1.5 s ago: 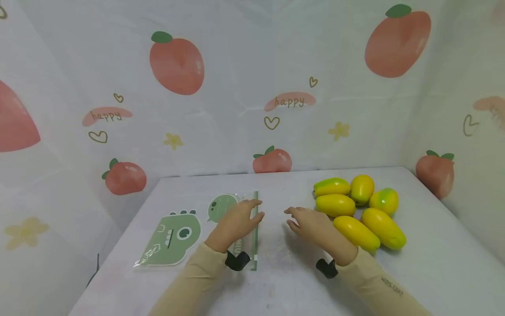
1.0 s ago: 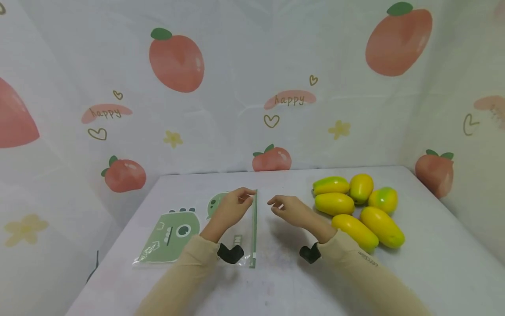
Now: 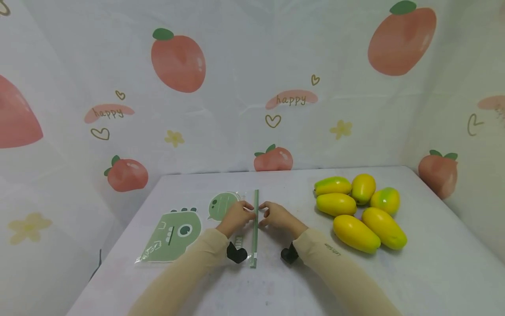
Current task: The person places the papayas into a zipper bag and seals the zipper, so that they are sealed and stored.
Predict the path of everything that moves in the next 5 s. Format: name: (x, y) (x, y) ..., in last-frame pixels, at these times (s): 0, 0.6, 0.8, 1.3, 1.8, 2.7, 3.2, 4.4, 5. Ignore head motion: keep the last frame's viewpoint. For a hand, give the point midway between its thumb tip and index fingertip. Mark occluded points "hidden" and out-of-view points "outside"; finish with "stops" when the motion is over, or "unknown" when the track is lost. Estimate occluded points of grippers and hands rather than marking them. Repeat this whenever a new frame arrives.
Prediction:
clear zipper bag with green dinosaur print: (203, 227) (203, 227) (203, 227) (203, 227) (204, 226) (227, 226) (242, 223) stops
left hand: (253, 215) (253, 216) (254, 216) (250, 216) (250, 209) (236, 194) (233, 196) (244, 200) (250, 198)
right hand: (257, 219) (256, 220) (256, 220) (255, 219) (253, 217) (261, 208) (278, 209) (280, 206) (276, 204)

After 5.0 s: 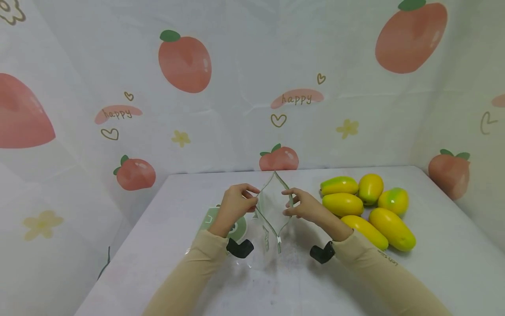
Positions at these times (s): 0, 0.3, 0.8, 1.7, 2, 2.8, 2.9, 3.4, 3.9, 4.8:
yellow papaya: (365, 232) (365, 232) (365, 232) (365, 232) (365, 232) (357, 236) (353, 240) (346, 246) (340, 253) (317, 227)
right hand: (281, 204) (281, 203) (287, 197) (341, 186) (349, 202) (347, 229) (345, 232) (337, 242) (328, 248) (309, 225)

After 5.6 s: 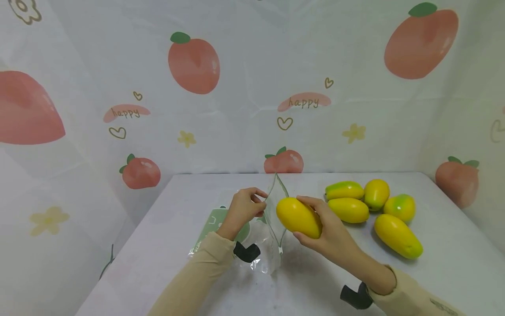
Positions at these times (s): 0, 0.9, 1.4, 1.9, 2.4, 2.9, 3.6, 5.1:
yellow papaya: (299, 218) (293, 214) (291, 217) (289, 217) (284, 219) (278, 221) (274, 222) (274, 218)
right hand: (295, 218) (289, 214) (288, 215) (290, 214) (288, 215) (283, 216) (278, 219) (296, 208)

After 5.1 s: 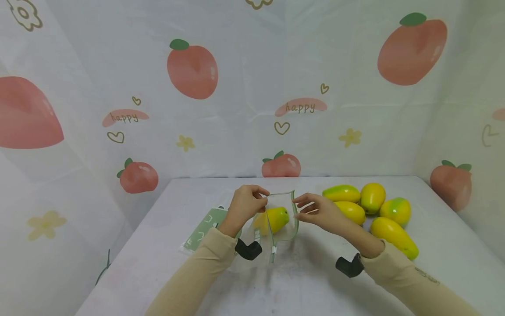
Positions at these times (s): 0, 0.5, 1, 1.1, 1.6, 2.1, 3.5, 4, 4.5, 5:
yellow papaya: (346, 213) (346, 213) (346, 213) (346, 213) (346, 213) (341, 213) (330, 215) (328, 201) (323, 199) (311, 208)
right hand: (293, 211) (322, 195) (348, 189) (349, 191) (346, 198) (338, 207) (325, 212) (326, 200) (320, 197) (308, 209)

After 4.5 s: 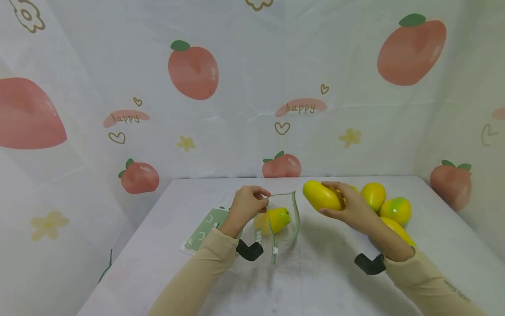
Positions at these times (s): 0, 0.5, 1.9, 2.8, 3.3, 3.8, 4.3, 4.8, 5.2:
yellow papaya: (324, 198) (311, 207) (287, 230) (281, 231) (275, 232) (272, 235) stops
right hand: (321, 197) (309, 209) (289, 230) (286, 230) (284, 231) (282, 234) unknown

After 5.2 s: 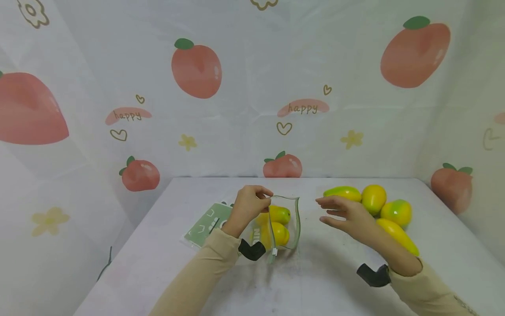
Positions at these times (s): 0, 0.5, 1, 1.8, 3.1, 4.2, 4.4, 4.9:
yellow papaya: (396, 239) (396, 239) (396, 239) (396, 239) (384, 235) (329, 236) (322, 238) (308, 241)
right hand: (319, 212) (353, 207) (387, 214) (405, 236) (385, 232) (327, 234) (318, 237) (305, 240)

